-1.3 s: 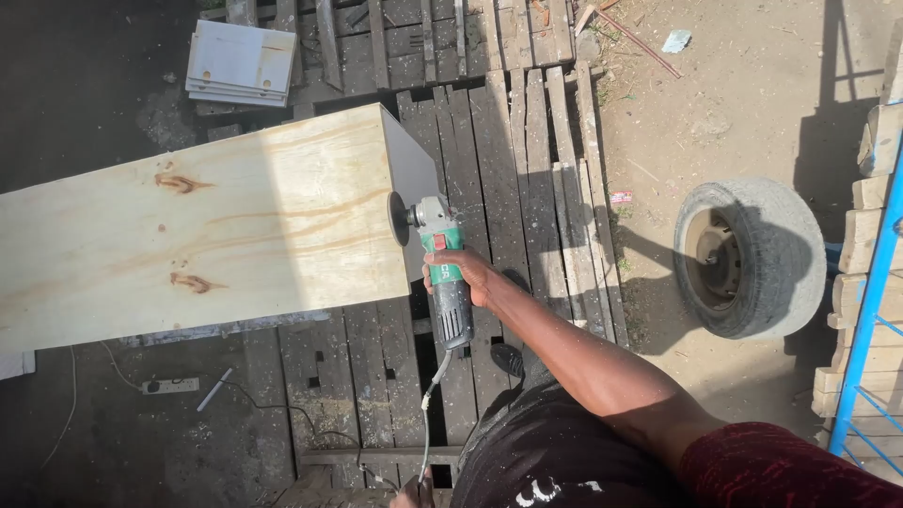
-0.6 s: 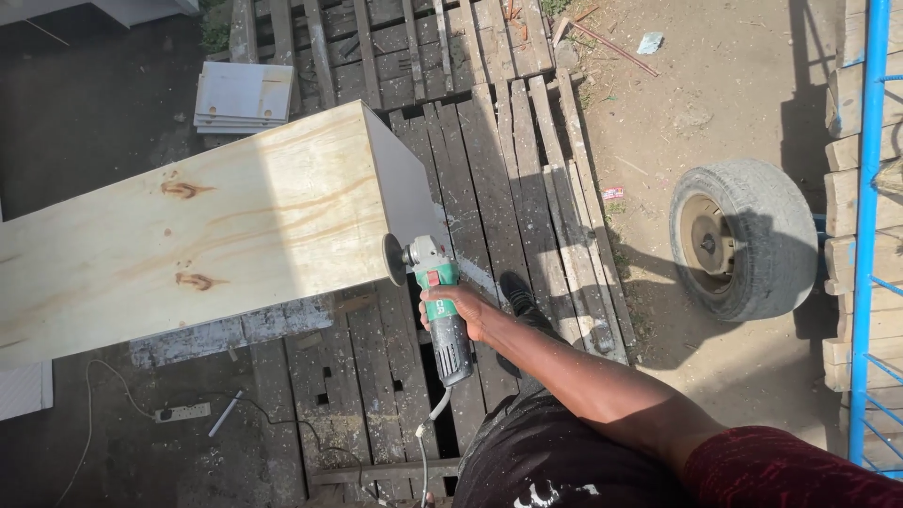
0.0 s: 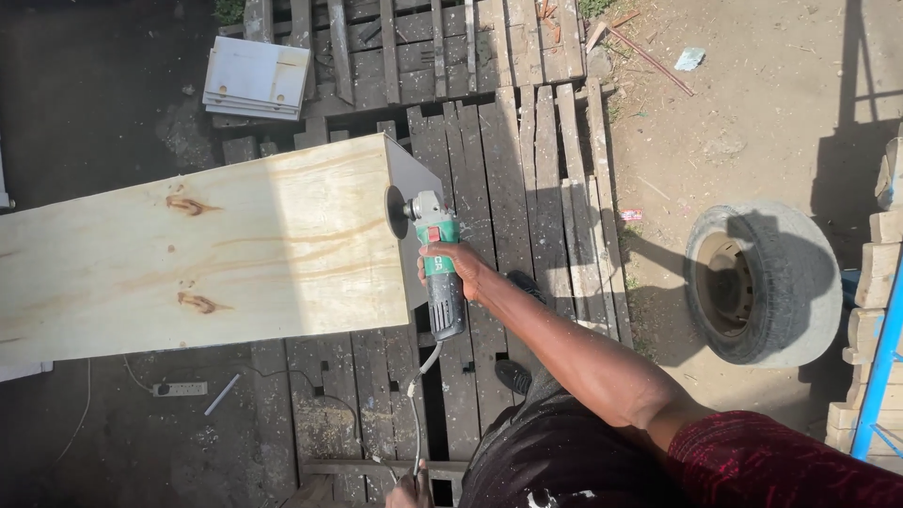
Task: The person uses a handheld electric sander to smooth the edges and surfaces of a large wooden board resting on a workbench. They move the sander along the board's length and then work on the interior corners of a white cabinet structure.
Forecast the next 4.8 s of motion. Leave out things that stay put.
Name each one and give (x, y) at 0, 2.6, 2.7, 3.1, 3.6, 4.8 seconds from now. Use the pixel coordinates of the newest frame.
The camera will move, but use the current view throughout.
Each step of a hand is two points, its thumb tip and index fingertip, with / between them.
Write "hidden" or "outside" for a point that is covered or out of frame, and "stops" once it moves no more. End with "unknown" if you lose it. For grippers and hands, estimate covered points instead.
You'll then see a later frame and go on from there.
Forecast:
green and grey electric sander: (437, 258) (445, 313) (446, 338) (464, 374) (445, 261) (460, 361)
grey power cord: hidden hidden hidden hidden (427, 401) (436, 457)
right hand: (421, 254)/(421, 256) (425, 312)/(428, 311) (428, 336)/(429, 334) (445, 374)/(446, 368) (428, 259)/(428, 257) (443, 359)/(441, 352)

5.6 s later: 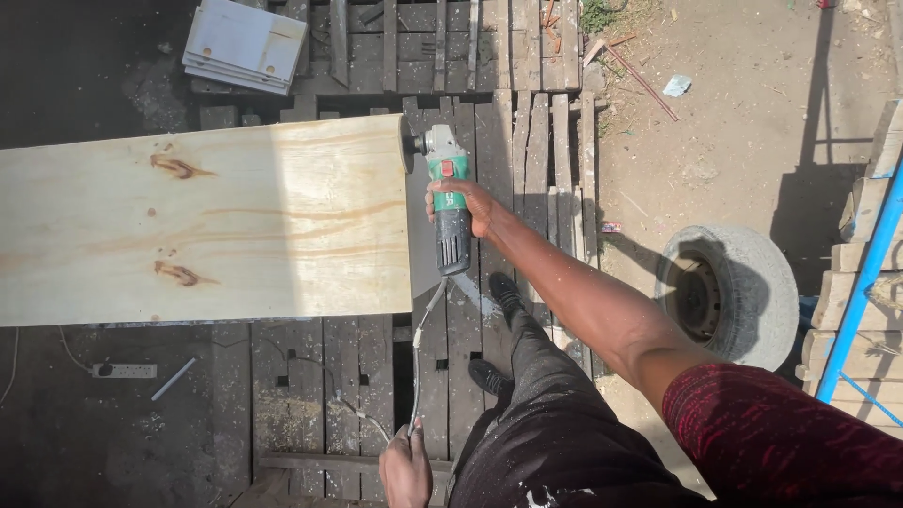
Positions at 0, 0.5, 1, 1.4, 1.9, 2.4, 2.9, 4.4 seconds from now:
green and grey electric sander: (449, 193) (458, 298) (459, 314) (451, 202) (455, 249) (457, 313) (458, 331) (458, 158)
grey power cord: (416, 346) (428, 427) (413, 430) (424, 355) (432, 389) (433, 435) (420, 440) (385, 271)
left hand: (414, 421)/(421, 449) (422, 493)/outside (417, 493)/outside (425, 430)/(430, 432) (426, 460)/(430, 477) (428, 507)/outside (422, 502)/outside (357, 334)/(348, 300)
right hand: (434, 189)/(430, 189) (443, 295)/(438, 292) (442, 312)/(438, 309) (436, 198)/(432, 199) (438, 243)/(433, 244) (444, 311)/(441, 308) (443, 329)/(438, 325) (442, 153)/(442, 156)

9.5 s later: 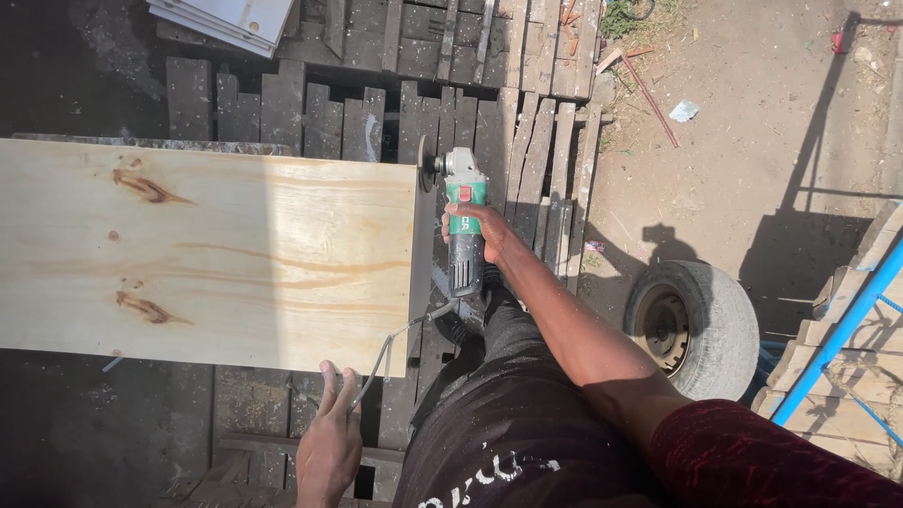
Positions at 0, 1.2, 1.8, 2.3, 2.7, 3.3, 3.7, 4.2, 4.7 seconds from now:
green and grey electric sander: (464, 217) (466, 224) (464, 229) (464, 228) (463, 229) (459, 229) (455, 234) (462, 217) (456, 221)
grey power cord: (388, 339) (394, 342) (396, 344) (407, 342) (412, 344) (395, 345) (396, 337) (414, 332) (416, 336)
left hand: (350, 409)/(355, 373) (353, 406)/(347, 365) (357, 406)/(349, 366) (357, 406)/(353, 366) (355, 403)/(350, 368) (358, 401)/(348, 365) (343, 406)/(359, 387) (395, 387)/(390, 354) (397, 392)/(386, 355)
right hand: (449, 210)/(446, 212) (450, 217)/(448, 217) (448, 222)/(446, 224) (449, 222)/(447, 221) (448, 223)/(449, 225) (444, 224)/(442, 223) (442, 225)/(437, 232) (448, 211)/(449, 214) (443, 215)/(441, 216)

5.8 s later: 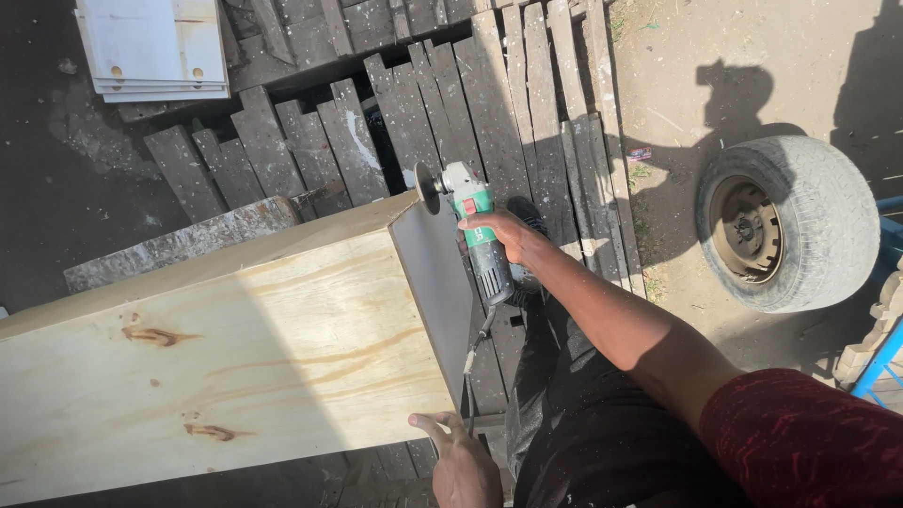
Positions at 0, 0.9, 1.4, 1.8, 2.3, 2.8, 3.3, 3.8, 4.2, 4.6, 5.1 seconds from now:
green and grey electric sander: (477, 227) (478, 279) (485, 311) (480, 299) (484, 319) (480, 302) (486, 334) (474, 292) (506, 366) (483, 307) (464, 367)
grey power cord: (468, 364) (479, 412) (472, 442) (473, 436) (478, 447) (484, 450) (487, 453) (491, 439) (501, 458) (524, 435) (546, 444)
left hand: (468, 451)/(441, 419) (468, 450)/(446, 412) (458, 478)/(443, 433) (474, 472)/(473, 470) (479, 476)/(481, 485) (489, 479)/(501, 498) (494, 477)/(495, 498) (502, 469)/(505, 493) (499, 477)/(502, 494) (524, 477)/(520, 498) (534, 494)/(518, 468)
right hand: (461, 227)/(460, 228) (463, 281)/(463, 279) (469, 315)/(466, 309) (463, 300)/(465, 294) (467, 323)/(467, 317) (462, 305)/(462, 300) (470, 338)/(467, 329) (455, 296)/(451, 289) (486, 371)/(481, 359) (457, 321)/(460, 304) (461, 385)/(462, 370)

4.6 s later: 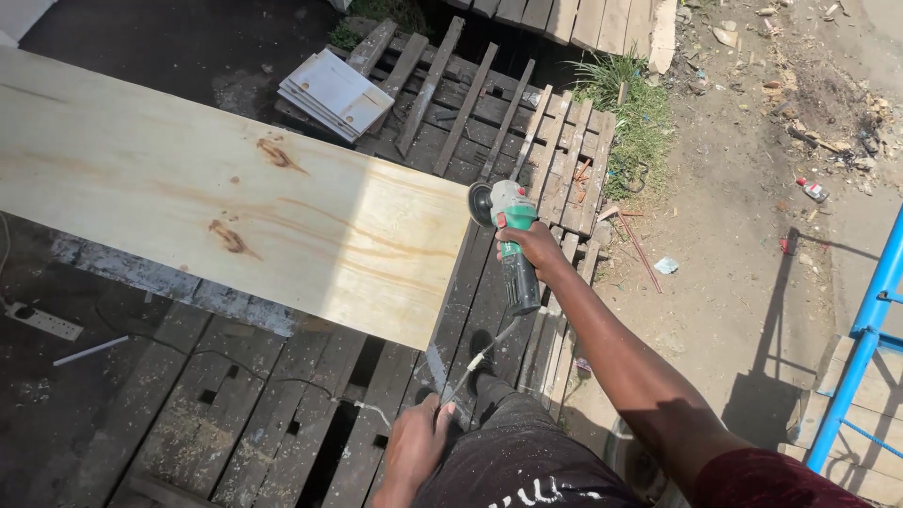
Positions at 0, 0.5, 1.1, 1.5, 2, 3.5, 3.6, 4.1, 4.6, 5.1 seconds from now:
green and grey electric sander: (515, 237) (489, 254) (470, 333) (509, 249) (475, 244) (488, 352) (486, 347) (525, 214) (483, 356) (534, 211)
grey power cord: (474, 363) (486, 379) (512, 405) (546, 355) (530, 349) (503, 421) (507, 417) (537, 332) (517, 419) (534, 347)
left hand: (451, 403)/(432, 428) (451, 421)/(438, 414) (472, 438)/(454, 465) (523, 393)/(506, 421) (513, 407)/(508, 418) (482, 454)/(479, 475) (489, 453)/(486, 473) (523, 382)/(520, 400) (496, 453)/(492, 471) (506, 402)/(504, 431)
right hand: (497, 234)/(500, 232) (477, 267)/(479, 264) (474, 356)/(473, 337) (507, 269)/(502, 262) (475, 265)/(480, 252) (494, 381)/(482, 344) (492, 374)/(479, 335) (517, 233)/(515, 223) (498, 379)/(482, 347) (522, 226)/(522, 220)

